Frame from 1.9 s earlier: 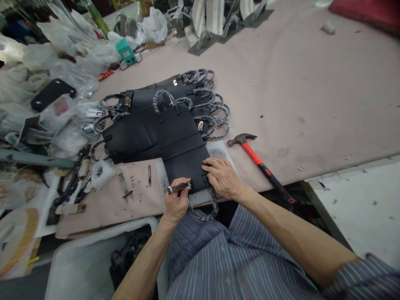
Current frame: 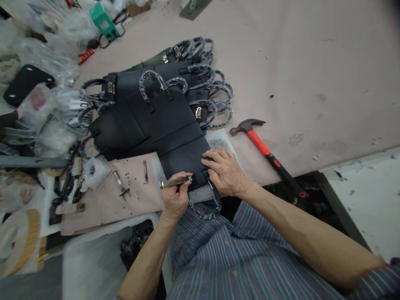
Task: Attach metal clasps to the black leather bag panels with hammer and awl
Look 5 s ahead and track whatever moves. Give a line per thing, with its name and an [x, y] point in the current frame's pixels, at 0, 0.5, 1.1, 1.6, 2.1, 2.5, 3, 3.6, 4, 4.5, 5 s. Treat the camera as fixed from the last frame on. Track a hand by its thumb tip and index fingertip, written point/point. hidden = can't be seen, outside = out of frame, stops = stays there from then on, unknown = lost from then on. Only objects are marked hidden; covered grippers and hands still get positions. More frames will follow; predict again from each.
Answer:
red and black claw hammer: [265, 151] [265, 151] [260, 147] [280, 130] [273, 165] [266, 202] [270, 145] [273, 154] stops
flat pronged metal punch: [176, 182] [184, 180] [185, 177] [185, 174] [187, 173] [189, 174] [186, 177] [164, 177] [129, 186] [123, 180] [125, 182]
left hand: [188, 180]/[188, 177] [192, 179]/[194, 176] [192, 180]/[193, 177] [192, 180]/[193, 178] [193, 180]/[194, 177] [193, 179]/[194, 176] [194, 182]/[193, 178] [174, 175]/[177, 173] [145, 186]/[145, 184] [132, 185]/[133, 186] [149, 171]/[143, 176]
right hand: [209, 171]/[200, 163] [209, 171]/[200, 164] [265, 160]/[267, 156] [265, 173]/[267, 181] unknown

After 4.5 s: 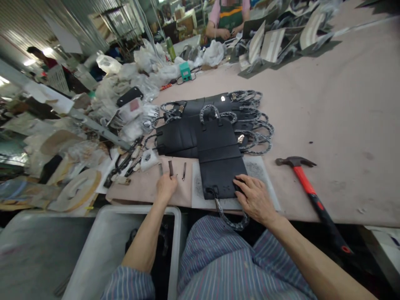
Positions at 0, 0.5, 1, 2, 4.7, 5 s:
thin metal awl punch: [184, 171] [184, 169] [219, 175] [219, 180] hidden hidden
left hand: [174, 176]/[173, 178] [188, 171]/[184, 172] [225, 175]/[221, 174] [223, 181]/[225, 181] [248, 204]/[252, 207] [200, 172]/[201, 174]
right hand: [238, 192]/[233, 182] [238, 191]/[233, 182] [239, 191]/[234, 181] [240, 191]/[236, 181] [235, 201]/[227, 186] [234, 196]/[228, 185]

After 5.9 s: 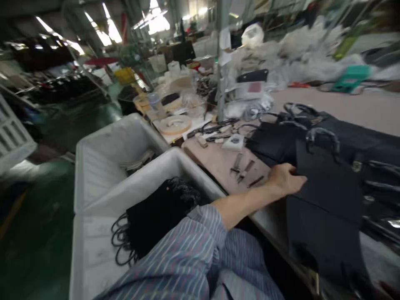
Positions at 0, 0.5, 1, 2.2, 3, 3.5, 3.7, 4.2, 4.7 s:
black leather bag panel with handles: [326, 208] [161, 215] [249, 221] stops
black leather bag panel with gold clasp: [276, 142] [276, 142] [276, 142] [312, 147] [319, 244] [319, 256] [328, 233] [348, 208] [349, 207]
left hand: [304, 179]/[298, 176] [151, 217]/[147, 223] [218, 189]/[216, 187] outside outside unknown

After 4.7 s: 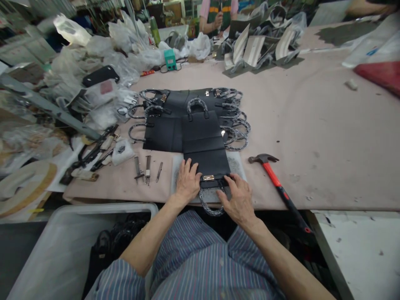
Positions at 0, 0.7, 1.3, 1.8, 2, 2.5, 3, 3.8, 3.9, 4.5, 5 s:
tape-wrapped metal punch with crosspiece: [138, 169] [138, 169] [138, 169] [136, 165] [132, 160] [171, 169] [175, 171] [178, 171] [179, 171] [182, 174] [178, 173]
left hand: [197, 173]/[197, 164] [137, 169]/[138, 171] [142, 166]/[135, 172] [143, 171]/[137, 172] [146, 166]/[143, 167] [182, 173]/[182, 171] [184, 175]/[185, 174] [187, 175]/[188, 173] [188, 176]/[188, 173] [190, 177]/[190, 175] [188, 176]/[187, 175]
right hand: [220, 189]/[225, 176] [216, 181]/[216, 172] stops

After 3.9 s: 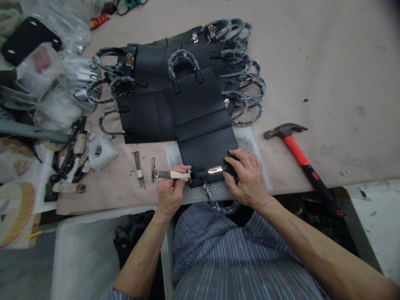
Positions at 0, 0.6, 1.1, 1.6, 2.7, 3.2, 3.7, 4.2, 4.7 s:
tape-wrapped metal punch with crosspiece: [173, 175] [176, 179] [171, 178] [171, 180] [173, 182] [173, 183] [176, 186] [175, 183] [178, 185]
left hand: [186, 176]/[186, 173] [189, 178]/[189, 175] [186, 177]/[184, 175] [186, 179]/[184, 176] [187, 181]/[185, 178] [187, 182]/[186, 179] [190, 182]/[189, 179] stops

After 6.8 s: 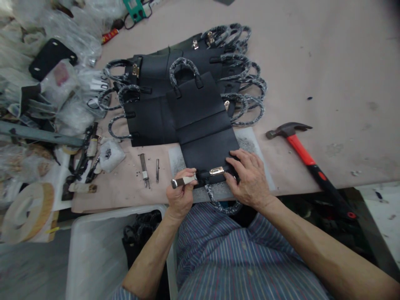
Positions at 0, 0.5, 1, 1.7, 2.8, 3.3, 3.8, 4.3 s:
black leather bag panel with gold clasp: [202, 127] [202, 127] [202, 127] [202, 127] [202, 127] [210, 151] [221, 161] [225, 162]
tape-wrapped metal punch with crosspiece: [184, 181] [177, 179] [185, 179] [174, 174] hidden [169, 187] stops
left hand: [194, 180]/[193, 177] [191, 179]/[191, 176] [195, 179]/[195, 176] [187, 174]/[185, 172] unknown
right hand: [227, 174]/[225, 160] [226, 174]/[225, 161] [227, 174]/[226, 161] [227, 173]/[226, 161] [270, 209]/[263, 206] [261, 217]/[246, 213] [245, 247]/[236, 232] [249, 243]/[245, 238]

